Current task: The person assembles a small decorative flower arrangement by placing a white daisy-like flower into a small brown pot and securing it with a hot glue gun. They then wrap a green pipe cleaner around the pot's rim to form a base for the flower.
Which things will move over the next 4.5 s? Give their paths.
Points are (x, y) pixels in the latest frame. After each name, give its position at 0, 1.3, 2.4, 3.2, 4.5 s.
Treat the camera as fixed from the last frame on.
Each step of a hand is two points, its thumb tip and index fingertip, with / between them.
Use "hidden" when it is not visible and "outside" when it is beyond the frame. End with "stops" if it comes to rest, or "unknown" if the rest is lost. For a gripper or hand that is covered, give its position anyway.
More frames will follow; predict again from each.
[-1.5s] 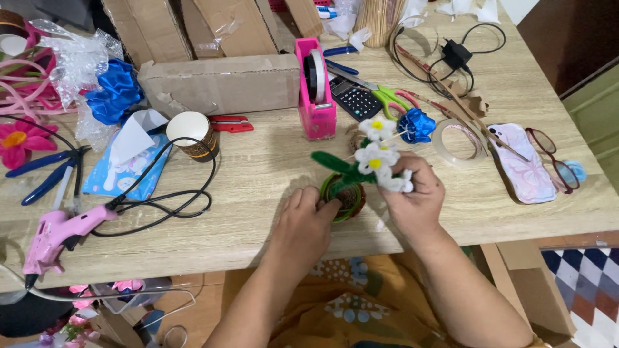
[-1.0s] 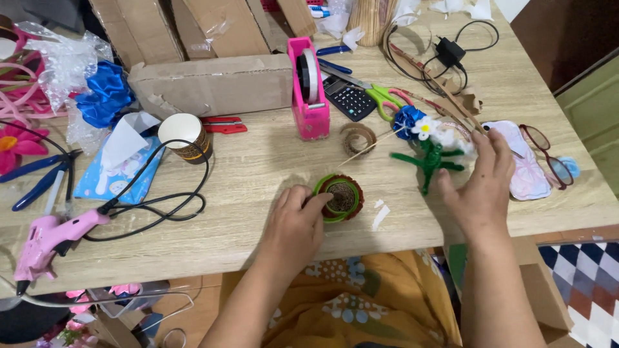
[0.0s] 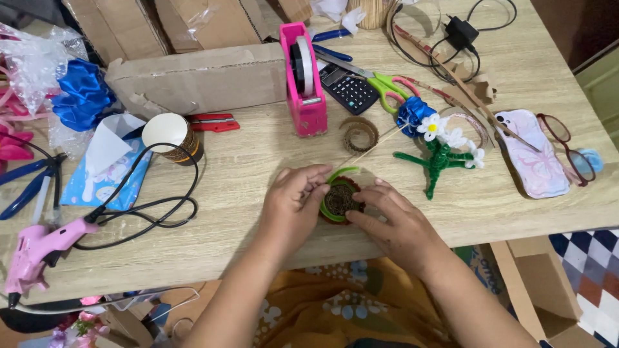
coiled green pipe cleaner: (337, 195) (333, 201) (336, 210) stops
left hand: (324, 186)/(330, 169) (324, 188)/(331, 186) (336, 234)/(338, 225) (340, 231)/(338, 221) (320, 233)/(343, 222)
right hand: (355, 219)/(348, 212) (359, 208)/(350, 198) (354, 200)/(350, 198) (349, 215)/(346, 209) (367, 211)/(356, 212)

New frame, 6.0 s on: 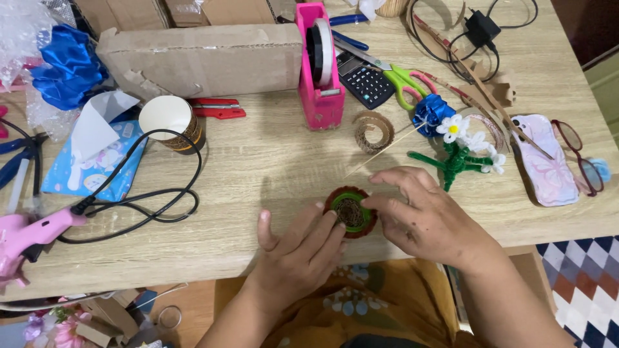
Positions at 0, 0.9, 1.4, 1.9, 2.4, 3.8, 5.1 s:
pink hot glue gun: (24, 237) (24, 237) (24, 237) (16, 238) outside (461, 219) (420, 227)
left hand: (342, 239)/(341, 231) (345, 244)/(333, 229) (343, 248)/(329, 230) (86, 234)/(74, 202) (66, 264)/(63, 267) (329, 208)/(348, 202) (338, 239)/(339, 230)
right hand: (381, 218)/(365, 203) (375, 229)/(352, 218) (371, 234)/(346, 223) (379, 223)/(356, 221) (378, 242)/(373, 232) (445, 239)/(438, 223) (414, 250)/(406, 231)

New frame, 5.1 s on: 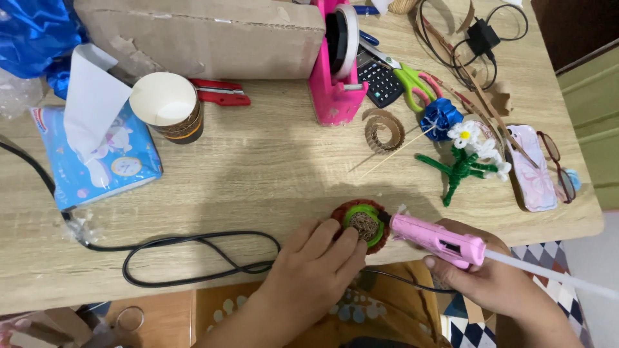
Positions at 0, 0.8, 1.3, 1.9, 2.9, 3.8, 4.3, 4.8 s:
pink hot glue gun: (438, 241) (433, 242) (434, 238) (434, 236) (436, 230) (456, 234) (453, 247) (463, 255)
left hand: (363, 255)/(362, 244) (358, 244)/(358, 244) (358, 244)/(357, 244) (357, 246)/(357, 244) (353, 237)/(358, 241) (347, 244)/(354, 241) (365, 263)/(352, 248) (363, 258)/(353, 246)
right hand: (427, 263)/(417, 241) (434, 261)/(430, 242) (438, 256)/(431, 228) (437, 251)/(428, 225) (436, 246)/(434, 227) (436, 252)/(426, 231) (417, 258)/(410, 227) (416, 258)/(401, 218)

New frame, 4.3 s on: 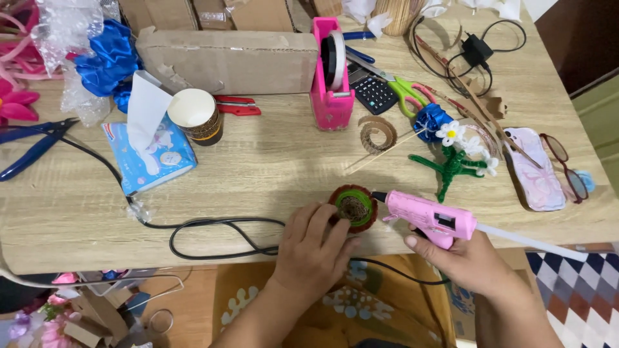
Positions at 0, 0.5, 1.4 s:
small brown pot: (352, 208) (352, 207) (337, 208)
pink hot glue gun: (431, 217) (422, 214) (375, 213)
left hand: (356, 235)/(345, 222) (355, 231)/(346, 220) (362, 290)/(359, 268)
right hand: (412, 240)/(407, 214) (407, 236)/(396, 204) (363, 236)/(352, 238)

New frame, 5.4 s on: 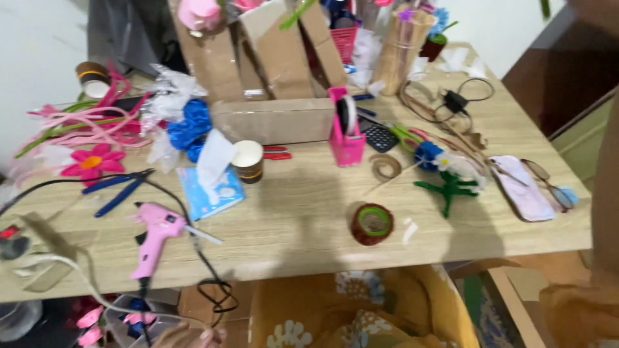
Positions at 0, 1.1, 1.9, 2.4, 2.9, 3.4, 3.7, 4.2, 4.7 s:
long green pipe cleaner: (545, 8) (433, 221) (417, 249) (367, 275) (340, 264) (325, 235) (320, 230) stops
left hand: (228, 339)/(222, 323) (380, 259)/(356, 238) (387, 283)/(385, 261) (363, 275)/(379, 266) (392, 279)/(389, 266) (357, 243)/(363, 238) (351, 236)/(356, 231) stops
right hand: (514, 52)/(506, 46) (516, 216)/(503, 207) (459, 241)/(449, 228) (445, 268)/(428, 253) (417, 244)/(412, 236) (395, 236)/(392, 231) (400, 235)/(403, 227) (405, 231)/(405, 226) (402, 230)/(402, 226)

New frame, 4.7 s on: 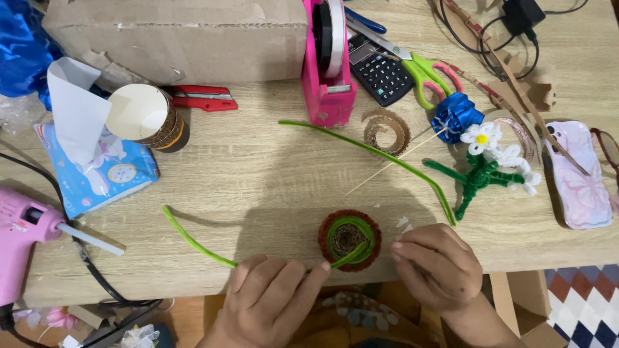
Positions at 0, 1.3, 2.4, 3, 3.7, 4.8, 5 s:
small brown pot: (349, 240) (355, 247) (343, 240) (347, 249) (350, 242) (357, 248) (356, 251)
long green pipe cleaner: (256, 269) (270, 251) (254, 246) (252, 254) (249, 229) (255, 232) (255, 246)
left hand: (318, 274)/(323, 267) (330, 264)/(341, 253) (328, 258)/(336, 246) (322, 267)/(339, 264) (338, 252)/(338, 261) (332, 273)/(351, 261) (315, 260)/(308, 243)
right hand: (395, 252)/(396, 247) (367, 276)/(379, 248) (358, 270)/(359, 208) (363, 279)/(367, 246) (364, 272)/(365, 255) (356, 284)/(349, 259) (357, 283)/(353, 265)

